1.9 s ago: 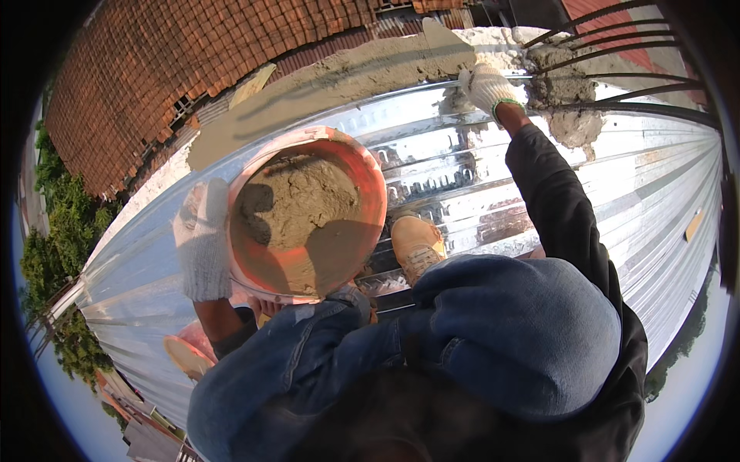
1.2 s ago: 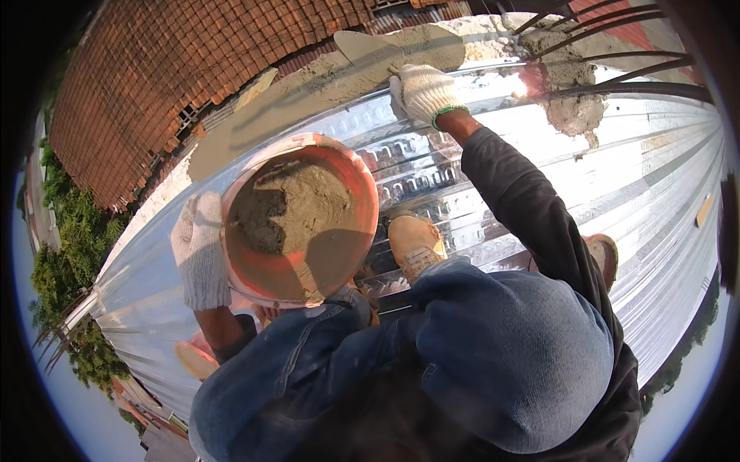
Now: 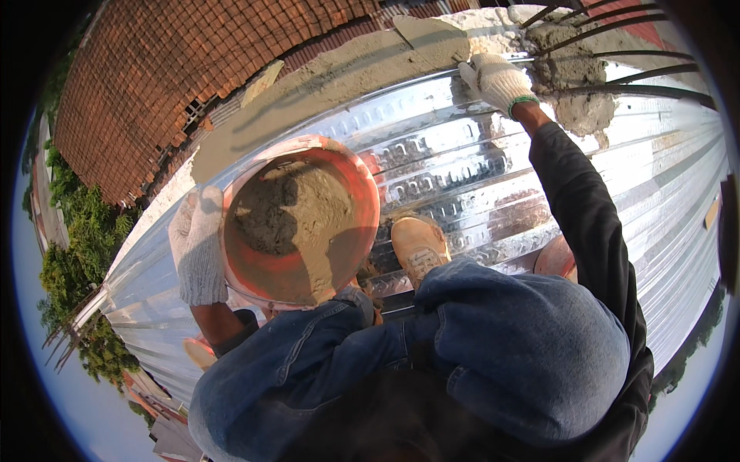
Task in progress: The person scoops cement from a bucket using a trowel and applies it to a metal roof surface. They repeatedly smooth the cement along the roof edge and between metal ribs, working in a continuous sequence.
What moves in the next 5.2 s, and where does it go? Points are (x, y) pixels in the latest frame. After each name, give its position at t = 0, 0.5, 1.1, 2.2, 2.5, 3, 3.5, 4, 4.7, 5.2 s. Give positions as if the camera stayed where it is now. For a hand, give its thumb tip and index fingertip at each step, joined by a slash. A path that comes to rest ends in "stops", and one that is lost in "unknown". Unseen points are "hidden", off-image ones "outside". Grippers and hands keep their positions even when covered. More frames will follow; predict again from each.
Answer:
orange plastic cement bucket: (299, 222) (297, 230) (300, 232) (303, 232) (302, 229) (302, 209) (322, 213) (308, 212) (313, 219) (318, 234)
steel trowel with wooden handle: (437, 44) (439, 43) (433, 42) (366, 45) (435, 28) (360, 139) (339, 150) (493, 87) (486, 94) (358, 187)
left hand: (205, 191)/(214, 194) (216, 204)/(221, 217) (233, 193)/(242, 205) (240, 191)/(244, 207) (230, 196)/(240, 204) (209, 187)/(219, 185) (252, 186)/(249, 189) (226, 185)/(225, 175) (244, 183)/(244, 186) (288, 190)/(276, 195)
right hand: (461, 67)/(474, 72) (448, 70)/(463, 85) (446, 65)/(462, 76) (402, 50)/(401, 41) (475, 31)/(471, 23) (466, 161)/(462, 136) (405, 171)/(411, 147) (532, 125)/(544, 123) (538, 148)/(552, 144) (394, 208)/(412, 191)

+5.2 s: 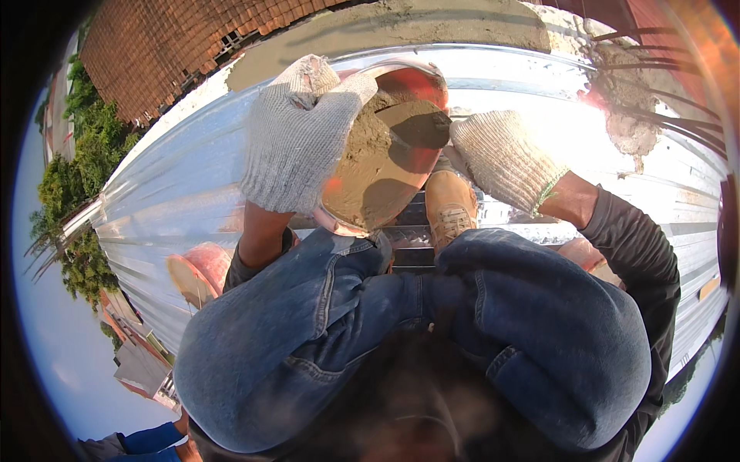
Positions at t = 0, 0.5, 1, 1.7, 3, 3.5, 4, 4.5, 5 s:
orange plastic cement bucket: (373, 147) (359, 144) (351, 139) (351, 142) (344, 151) (355, 149) (366, 143) (364, 142) (340, 138)
steel trowel with wooden handle: (415, 122) (364, 182) (594, 104) (609, 104) (605, 128) (609, 137) (424, 79) (400, 137) (365, 89)
left hand: (359, 89)/(337, 97) (285, 92)/(284, 95) (261, 96)/(265, 91) (280, 97)/(283, 94) (274, 100)/(268, 117) (281, 98)/(278, 110) (322, 96)/(309, 105) (317, 96)/(308, 106) (262, 92)/(261, 98)
right hand: (448, 152)/(467, 143) (443, 206)/(441, 192) (613, 150)/(607, 173) (628, 141)/(627, 157) (613, 150)/(608, 170) (614, 161)/(606, 184) (487, 145)/(493, 120) (447, 183)/(445, 169) (418, 141)/(424, 119)

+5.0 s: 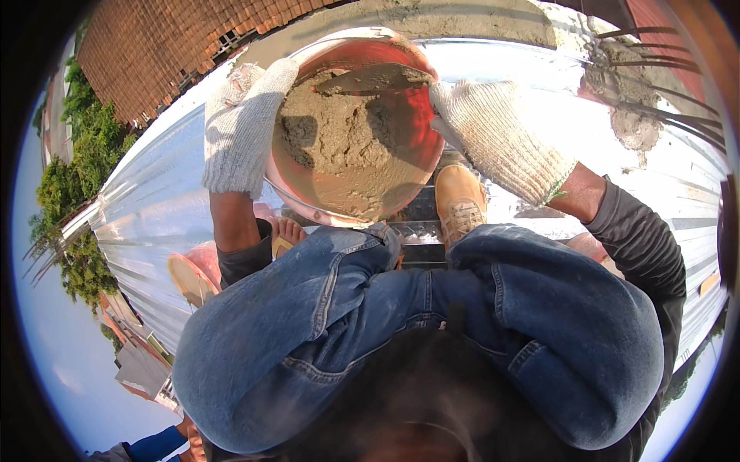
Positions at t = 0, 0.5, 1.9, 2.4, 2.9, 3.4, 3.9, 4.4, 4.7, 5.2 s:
orange plastic cement bucket: (355, 128) (353, 130) (377, 137) (386, 138) (362, 127) (352, 131) (357, 135) stops
steel trowel with wooden handle: (379, 80) (371, 121) (445, 118) (383, 168) (423, 153) (601, 47) (599, 57) (554, 36) (568, 46) (570, 37)
left hand: (274, 78)/(272, 86) (281, 68)/(278, 75) (377, 89)/(360, 80) (359, 83)/(346, 77) (281, 69)/(278, 81) (269, 82)/(263, 82) (286, 84)/(277, 81) (291, 78)/(279, 73) (291, 76)/(278, 76) (282, 93)/(274, 101)
right hand: (434, 133)/(439, 111) (437, 139)/(439, 117) (495, 166)/(504, 156) (444, 202)/(448, 188) (495, 203)/(485, 181) (625, 102)/(639, 108) (606, 85)/(596, 97) (549, 59)/(551, 80) (573, 67)/(577, 81) (563, 59)/(562, 80)

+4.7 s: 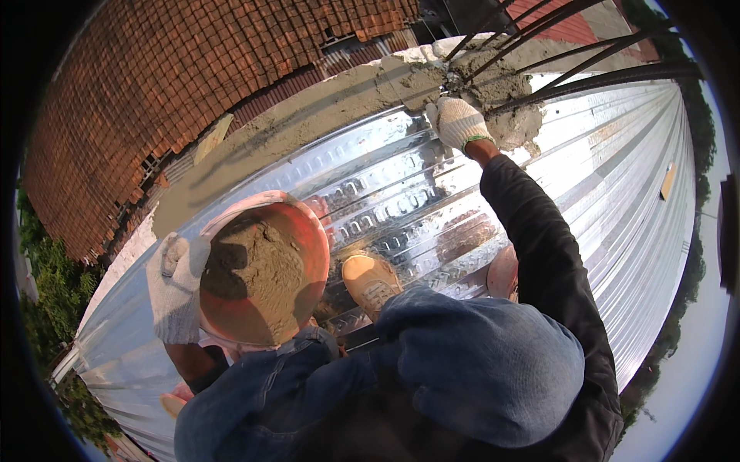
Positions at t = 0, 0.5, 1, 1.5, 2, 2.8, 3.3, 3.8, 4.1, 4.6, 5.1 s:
steel trowel with wooden handle: (420, 87) (420, 76) (422, 58) (440, 25) (440, 27) (430, 21) (434, 34) (425, 78) (384, 95) (324, 191) (307, 255)
left hand: (193, 241)/(185, 241) (192, 256)/(190, 262) (192, 254)/(190, 267) (192, 252)/(179, 275) (185, 260)/(177, 273) (186, 257)/(185, 265) (186, 255)/(182, 270) (186, 254)/(180, 271) (194, 244)/(177, 266) (201, 236)/(203, 240) (256, 254)/(238, 228)
right hand: (430, 105)/(441, 115) (420, 103)/(428, 122) (431, 94)/(435, 100) (446, 66)/(454, 64) (431, 57)/(441, 64) (432, 59)/(448, 60) (440, 77)/(454, 77) (430, 109)/(429, 120) (396, 132)/(398, 147) (404, 222)/(405, 203) (352, 268)/(358, 249)

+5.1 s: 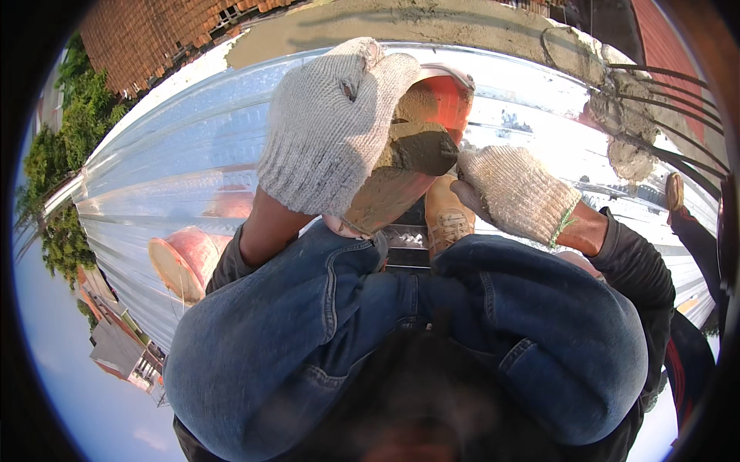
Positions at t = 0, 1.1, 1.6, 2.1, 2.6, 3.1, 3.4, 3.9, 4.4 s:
orange plastic cement bucket: (397, 148) (357, 133) (353, 137) (353, 137) (349, 138) (355, 139) (354, 140) (359, 136) (361, 138)
steel trowel with wooden handle: (419, 148) (612, 80) (606, 73) (567, 53) (606, 85) (581, 81) (571, 79) (601, 103) (583, 85)
left hand: (396, 114)/(392, 74) (282, 73)/(282, 63) (269, 71)/(263, 63) (281, 76)/(277, 64) (276, 82)/(273, 79) (284, 74)/(286, 72) (280, 73)/(285, 73) (273, 79)/(276, 78) (302, 62)/(299, 78)
right hand: (462, 187)/(473, 172) (610, 104)/(600, 111) (600, 87)/(592, 95) (567, 73)/(555, 85) (600, 104)/(589, 110) (567, 88)/(557, 94) (554, 86)/(540, 91) (585, 113)/(576, 127) (554, 116)/(546, 127)

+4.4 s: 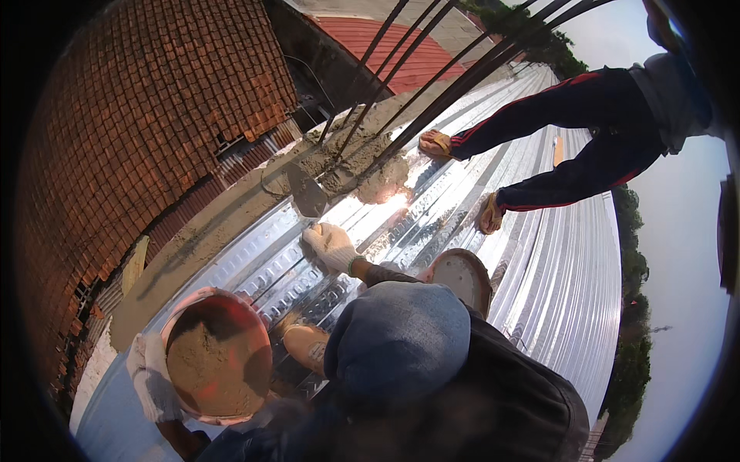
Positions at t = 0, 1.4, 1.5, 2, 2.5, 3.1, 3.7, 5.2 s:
orange plastic cement bucket: (215, 357) (225, 355) (226, 353) (223, 359) (226, 355) (222, 358) (221, 358) (232, 366)
steel trowel with wooden handle: (306, 192) (279, 203) (284, 204) (283, 204) (282, 204) (281, 206) (280, 206) (296, 206)
left hand: (154, 333)/(159, 344) (183, 319)/(181, 332) (181, 323)/(180, 335) (172, 340)/(171, 355) (178, 335)/(177, 349) (176, 337)/(177, 350) (182, 331)/(183, 345) (205, 326)/(202, 329)
right hand: (308, 233)/(313, 242) (297, 252)/(309, 250) (299, 254)/(309, 253) (296, 253)/(311, 253) (294, 254)/(309, 251) (296, 252)/(308, 254) (293, 255)/(306, 249) (303, 254)/(314, 253)

